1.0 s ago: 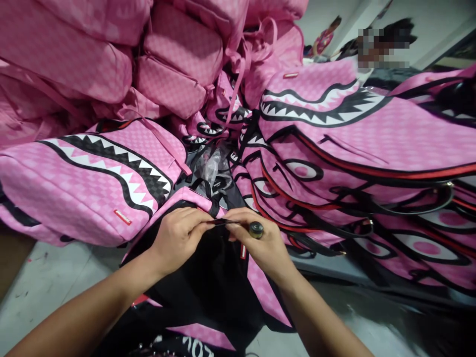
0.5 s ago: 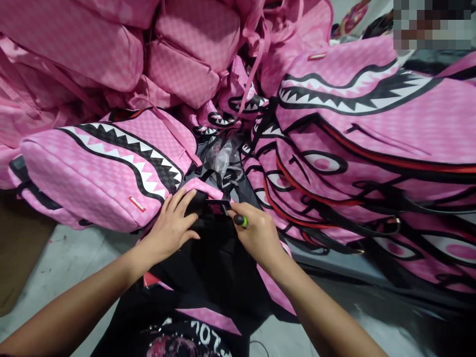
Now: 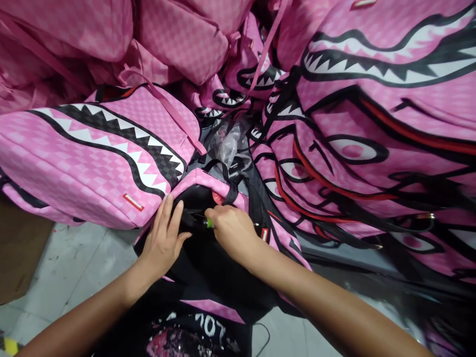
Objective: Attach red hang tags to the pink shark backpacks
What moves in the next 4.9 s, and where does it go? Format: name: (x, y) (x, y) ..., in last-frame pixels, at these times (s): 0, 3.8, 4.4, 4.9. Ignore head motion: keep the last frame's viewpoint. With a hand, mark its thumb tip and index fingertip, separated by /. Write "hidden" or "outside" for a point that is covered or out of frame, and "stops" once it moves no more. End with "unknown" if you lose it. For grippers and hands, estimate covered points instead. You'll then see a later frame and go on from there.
green pen-shaped tool: (209, 223) (360, 283) (262, 285) (245, 233)
pink shark backpack: (219, 253) (344, 134) stops
pink shark backpack: (100, 159) (140, 274) (181, 259) (188, 270)
right hand: (215, 216)/(208, 219) (323, 280)/(309, 234) (252, 286)/(258, 284) (261, 210)/(236, 215)

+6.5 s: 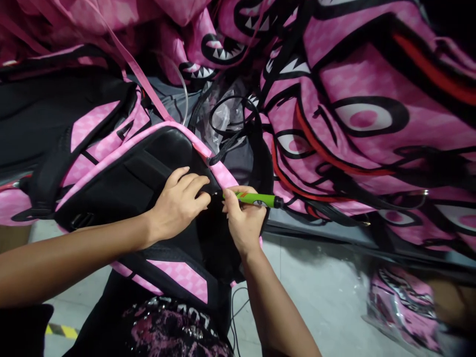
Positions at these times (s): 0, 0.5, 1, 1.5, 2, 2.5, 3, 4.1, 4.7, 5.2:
green pen-shaped tool: (253, 199) (252, 198) (247, 200) (250, 194) (245, 197) (254, 190) (252, 186) (258, 285) (225, 249) (230, 229)
pink shark backpack: (164, 213) (161, 207) (157, 205) (159, 200) (157, 198) (157, 198) (158, 197) (201, 279) (197, 249) (198, 244)
left hand: (206, 199)/(203, 199) (205, 198)/(202, 200) (206, 199)/(203, 201) (206, 197)/(203, 200) (206, 199)/(203, 200) (206, 198)/(204, 199) (207, 197)/(204, 197) (200, 244)/(183, 235) (198, 197)/(223, 154) (196, 196)/(230, 163)
right hand: (224, 190)/(226, 194) (224, 191)/(226, 195) (222, 192)/(224, 194) (219, 190)/(222, 193) (221, 190)/(224, 193) (220, 187)/(224, 190) (221, 184)/(223, 189) (220, 245)/(211, 232) (207, 237)/(198, 225) (215, 228)/(211, 215)

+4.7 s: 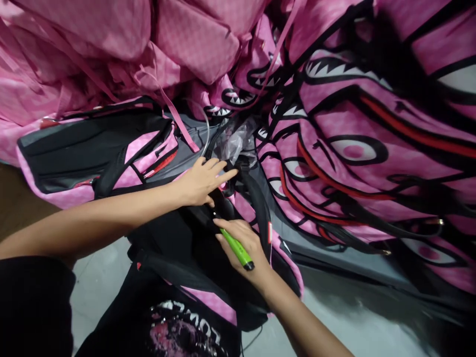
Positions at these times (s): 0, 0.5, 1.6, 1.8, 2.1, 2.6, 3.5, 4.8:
green pen-shaped tool: (236, 247) (241, 233) (229, 222) (228, 220) (233, 223) (234, 224) (233, 224) (204, 211)
pink shark backpack: (212, 248) (213, 244) (206, 232) (206, 232) (205, 229) (207, 228) (210, 230) (222, 221)
right hand: (221, 237)/(215, 225) (228, 232)/(225, 221) (222, 220)/(217, 213) (222, 220)/(219, 213) (224, 222)/(219, 213) (224, 222)/(220, 214) (223, 219)/(220, 213) (195, 216)/(197, 203)

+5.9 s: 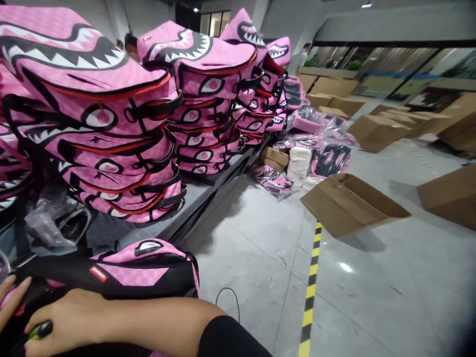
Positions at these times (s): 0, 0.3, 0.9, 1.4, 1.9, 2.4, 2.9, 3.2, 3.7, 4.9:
green pen-shaped tool: (39, 331) (43, 332) (53, 322) (36, 339) (28, 346) (33, 344) (35, 344) (28, 349) (31, 348) (78, 239)
pink shark backpack: (89, 302) outside (91, 333) (66, 349) (54, 355) (54, 355) (52, 356) outside outside (62, 345)
right hand: (18, 353)/(27, 344) (28, 353)/(23, 344) (38, 337)/(26, 339) (21, 353)/(7, 355) (18, 356)/outside (20, 356)/outside (21, 355)/outside outside outside (78, 231)/(68, 235)

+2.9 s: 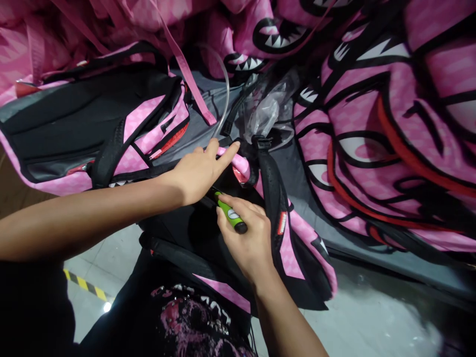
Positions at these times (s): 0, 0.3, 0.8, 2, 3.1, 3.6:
green pen-shaped tool: (231, 214) (226, 211) (227, 212) (269, 149) (230, 200) (210, 204)
pink shark backpack: (231, 235) (228, 234) (229, 234) (232, 230) (222, 244) (214, 243)
left hand: (203, 176)/(235, 145) (200, 173)/(235, 145) (201, 174)/(234, 145) (201, 179)/(235, 145) (202, 178)/(231, 142) (188, 201)/(180, 158)
right hand: (220, 208)/(215, 198) (218, 207)/(213, 198) (218, 210)/(211, 199) (280, 142)/(266, 137) (244, 208)/(228, 204) (217, 200)/(210, 202)

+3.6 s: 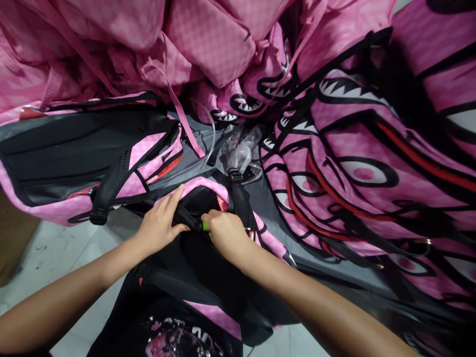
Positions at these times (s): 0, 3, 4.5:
green pen-shaped tool: (206, 226) hidden (324, 291)
pink shark backpack: (212, 263) hidden outside
pink shark backpack: (89, 164) (103, 157) (223, 280)
left hand: (186, 223)/(184, 185) (124, 195)/(115, 167) (199, 234)/(196, 188)

